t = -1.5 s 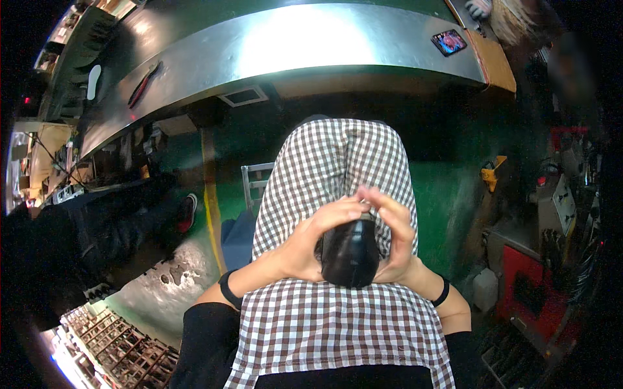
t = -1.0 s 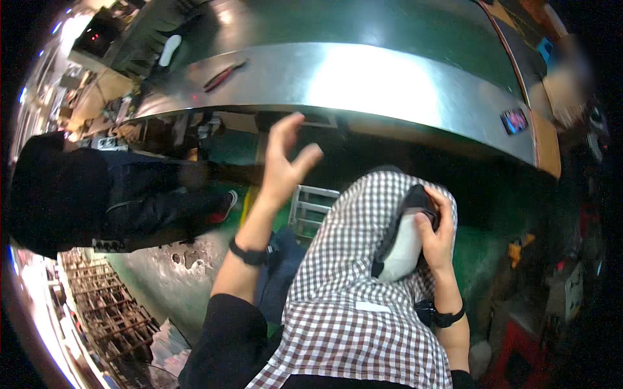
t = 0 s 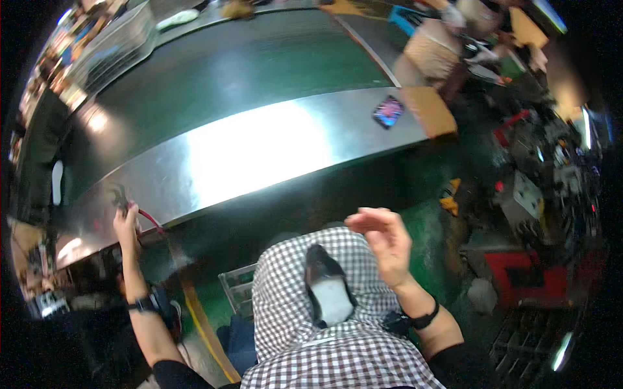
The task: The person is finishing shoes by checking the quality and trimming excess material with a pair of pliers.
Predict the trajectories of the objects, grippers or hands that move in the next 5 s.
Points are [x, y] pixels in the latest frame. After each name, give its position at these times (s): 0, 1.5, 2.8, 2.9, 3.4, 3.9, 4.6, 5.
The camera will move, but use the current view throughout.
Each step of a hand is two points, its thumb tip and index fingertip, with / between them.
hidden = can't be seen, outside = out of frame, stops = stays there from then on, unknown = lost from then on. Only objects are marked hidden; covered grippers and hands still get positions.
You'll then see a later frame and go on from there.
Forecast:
red-handled pliers: [131, 207] [378, 315] [386, 328] [382, 325] [405, 328] [401, 293] [419, 259] [453, 166]
black leather shoe on a last: [328, 287] [341, 287] [354, 319] [349, 315] [348, 353] [381, 360] [382, 269] [433, 150]
left hand: [133, 206]/[134, 205] [349, 286]/[307, 243] [363, 321]/[319, 295] [361, 318]/[310, 291] [364, 355]/[322, 333] [375, 350]/[366, 333] [373, 301]/[408, 318] [319, 247]/[332, 213]
right hand: [368, 232]/[362, 209] [378, 318]/[364, 313] [356, 323]/[352, 305] [360, 328]/[358, 312] [397, 328]/[400, 321] [405, 295]/[395, 304] [409, 273]/[380, 257] [435, 164]/[442, 174]

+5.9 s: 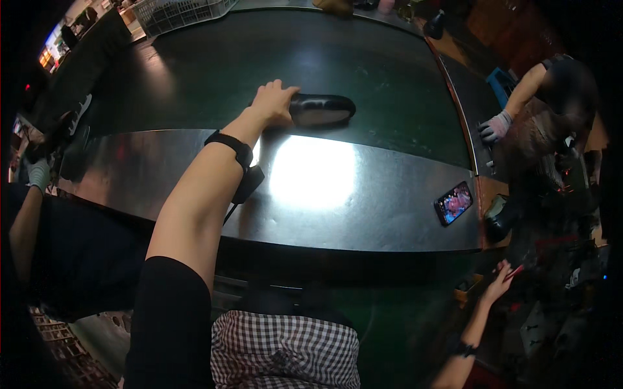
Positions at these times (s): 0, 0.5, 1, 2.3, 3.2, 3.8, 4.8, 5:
red-handled pliers: [514, 272] [454, 311] [345, 212] [297, 358] [335, 388] outside outside outside
black leather shoe on a last: [311, 111] [303, 116] [297, 220] [265, 376] outside outside outside outside
left hand: [294, 125]/[299, 86] [284, 121]/[298, 89] [289, 190]/[315, 179] [254, 367]/[243, 348] [284, 385]/[264, 339] [287, 387]/[288, 353] outside/[256, 368] outside
right hand: [507, 266]/[504, 261] [436, 317]/[432, 307] [315, 226]/[336, 208] [291, 376]/[291, 359] outside/[322, 388] outside outside outside

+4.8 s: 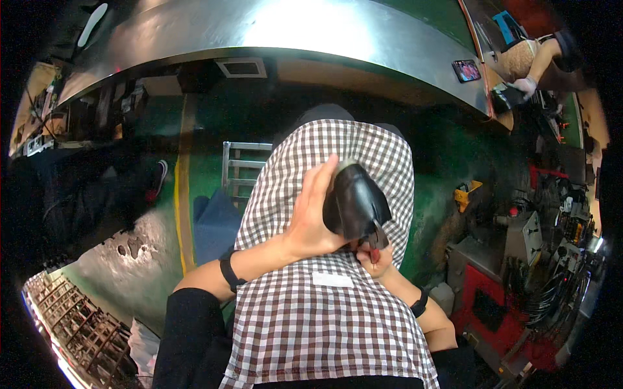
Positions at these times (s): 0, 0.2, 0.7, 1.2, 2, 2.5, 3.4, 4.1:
red-handled pliers: [376, 243] [386, 264] [415, 189] [389, 177] [413, 170] [355, 189] [381, 216] [377, 222]
black leather shoe on a last: [356, 202] [358, 220] [357, 235] [367, 241] [359, 210] [351, 202] [352, 198] [357, 188]
left hand: [353, 226]/[330, 155] [352, 237]/[342, 181] [352, 276]/[353, 210] [366, 280]/[361, 200] [360, 244]/[346, 168] [361, 216]/[365, 168] [355, 206]/[362, 153] [354, 210]/[341, 141]
right hand: [349, 255]/[358, 241] [362, 276]/[365, 262] [399, 220]/[382, 198] [380, 249]/[359, 193] [396, 220]/[378, 183] [366, 201]/[370, 190] [383, 250]/[369, 227] [364, 248]/[364, 246]

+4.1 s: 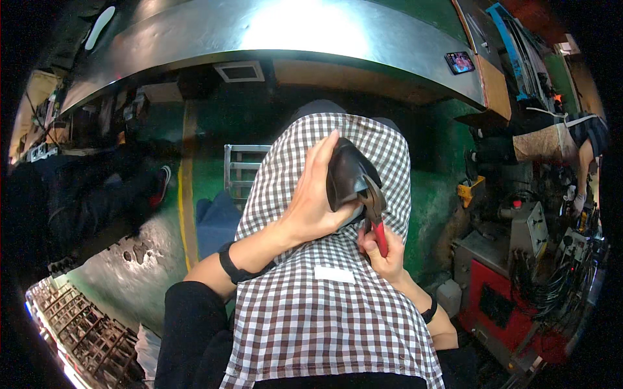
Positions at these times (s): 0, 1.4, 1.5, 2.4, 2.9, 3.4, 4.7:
red-handled pliers: [375, 214] [420, 158] [431, 158] [514, 137] [492, 117] [419, 145] [389, 128]
black leather shoe on a last: [350, 177] [362, 148] [376, 142] [501, 98] [494, 81] hidden hidden
left hand: [350, 202]/[333, 133] [283, 77]/[310, 59] [324, 78]/[325, 66] [309, 98]/[284, 65] [288, 147]/[282, 117] [316, 134]/[308, 126] [307, 123]/[309, 107]
right hand: [362, 240]/[363, 239] [423, 199]/[393, 162] [427, 194]/[401, 165] [513, 121]/[506, 114] [485, 102]/[480, 103] [402, 156]/[402, 145] [372, 145]/[380, 133]

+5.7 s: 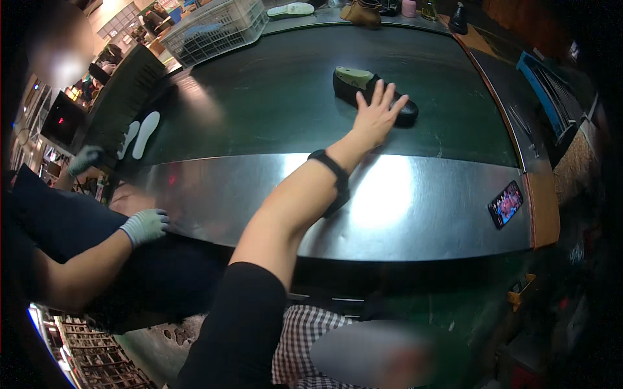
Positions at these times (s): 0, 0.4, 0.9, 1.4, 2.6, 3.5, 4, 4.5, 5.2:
red-handled pliers: [416, 328] [424, 317] [435, 302] [384, 331] [379, 357] [367, 388] outside [373, 387] outside
black leather shoe on a last: [370, 95] [367, 93] [308, 190] [346, 384] [343, 376] outside outside outside outside
left hand: [385, 125]/[404, 97] [390, 119]/[407, 102] [227, 231]/[210, 170] [333, 380]/[324, 353] [329, 384]/[323, 353] [350, 350]/[365, 339] [350, 362]/[366, 346] [353, 359]/[370, 339] outside/[319, 369]
right hand: [387, 360]/[395, 348] [397, 360]/[404, 350] [415, 321]/[415, 297] [357, 359]/[375, 331] outside/[379, 364] outside outside outside outside

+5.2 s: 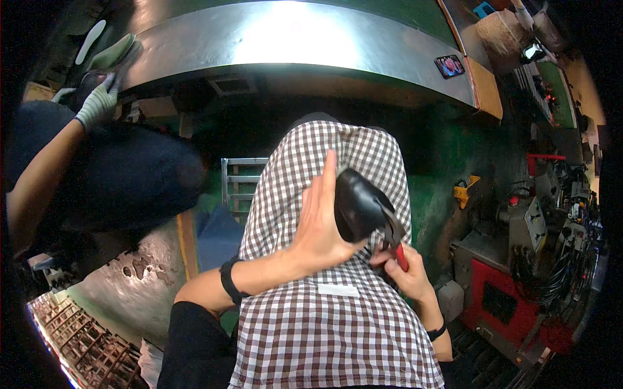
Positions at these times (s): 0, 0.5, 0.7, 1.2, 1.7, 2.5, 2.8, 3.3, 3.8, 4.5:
red-handled pliers: [396, 245] [404, 260] [402, 244] [368, 194] [369, 199] [349, 192] [391, 187] [496, 128] [498, 85] [465, 119]
black leather shoe on a last: [362, 206] [367, 228] [336, 194] [338, 255] [351, 271] [326, 200] [379, 170] [474, 110] [487, 83] [409, 107]
left hand: [362, 233]/[324, 153] [368, 250]/[330, 173] [350, 215]/[324, 151] [340, 280]/[323, 214] [348, 290]/[360, 260] [323, 177]/[335, 160] [424, 169]/[426, 141] [318, 151]/[317, 115] [312, 160]/[303, 122] [382, 89]/[400, 105]
right hand: [381, 264]/[375, 261] [382, 270]/[378, 264] [394, 269]/[378, 267] [371, 271]/[342, 200] [362, 270]/[350, 227] [334, 239]/[345, 199] [348, 230]/[375, 174] [480, 126]/[483, 120] [488, 84]/[498, 87] [458, 139]/[444, 118]

